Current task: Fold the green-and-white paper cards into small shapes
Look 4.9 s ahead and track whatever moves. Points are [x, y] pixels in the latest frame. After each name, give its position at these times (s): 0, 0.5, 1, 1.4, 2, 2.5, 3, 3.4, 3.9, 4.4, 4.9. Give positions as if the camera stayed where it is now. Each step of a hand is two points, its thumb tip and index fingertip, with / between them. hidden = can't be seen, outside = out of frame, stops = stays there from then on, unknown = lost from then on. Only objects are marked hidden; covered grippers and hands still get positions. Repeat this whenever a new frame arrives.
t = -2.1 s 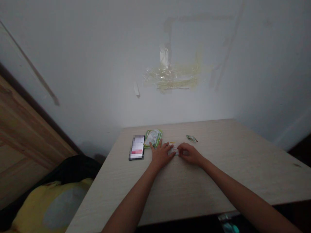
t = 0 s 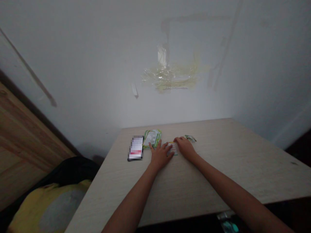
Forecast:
right hand: [178, 143]/[175, 142] [177, 144]/[175, 143] [177, 146]/[176, 146] [179, 149]/[177, 149] [182, 155]/[178, 155] [180, 151]/[180, 148] [180, 150]/[178, 149] [178, 146]/[177, 145] [177, 142]/[176, 141] stops

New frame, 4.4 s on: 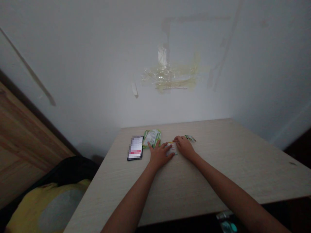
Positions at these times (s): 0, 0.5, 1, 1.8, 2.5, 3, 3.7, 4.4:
right hand: [177, 142]/[174, 141] [176, 144]/[174, 142] [176, 145]/[174, 145] [179, 151]/[176, 150] [180, 155]/[177, 154] [179, 152]/[178, 150] [178, 148]/[177, 148] [177, 145]/[174, 143]

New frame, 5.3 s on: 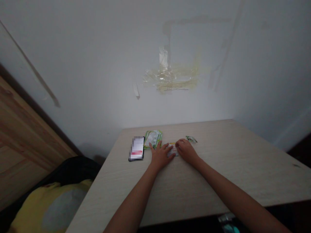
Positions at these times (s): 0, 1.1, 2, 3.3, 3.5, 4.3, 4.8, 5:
left hand: [175, 154]/[174, 147] [175, 154]/[174, 147] [174, 159]/[172, 148] [173, 152]/[172, 151] [172, 151]/[171, 151] [169, 152]/[169, 142] [172, 154]/[171, 149] [173, 156]/[172, 149]
right hand: [179, 147]/[176, 146] [182, 156]/[179, 156] [180, 153]/[177, 150] [176, 155]/[175, 151] [177, 154]/[175, 151] [184, 149]/[178, 141] [181, 151]/[177, 149] [179, 155]/[176, 148]

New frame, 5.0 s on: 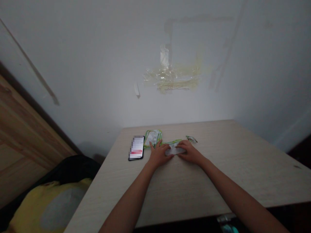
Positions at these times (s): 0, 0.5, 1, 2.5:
right hand: [179, 155]/[176, 148] [178, 155]/[175, 149] [179, 151]/[177, 148] [181, 147]/[178, 145]

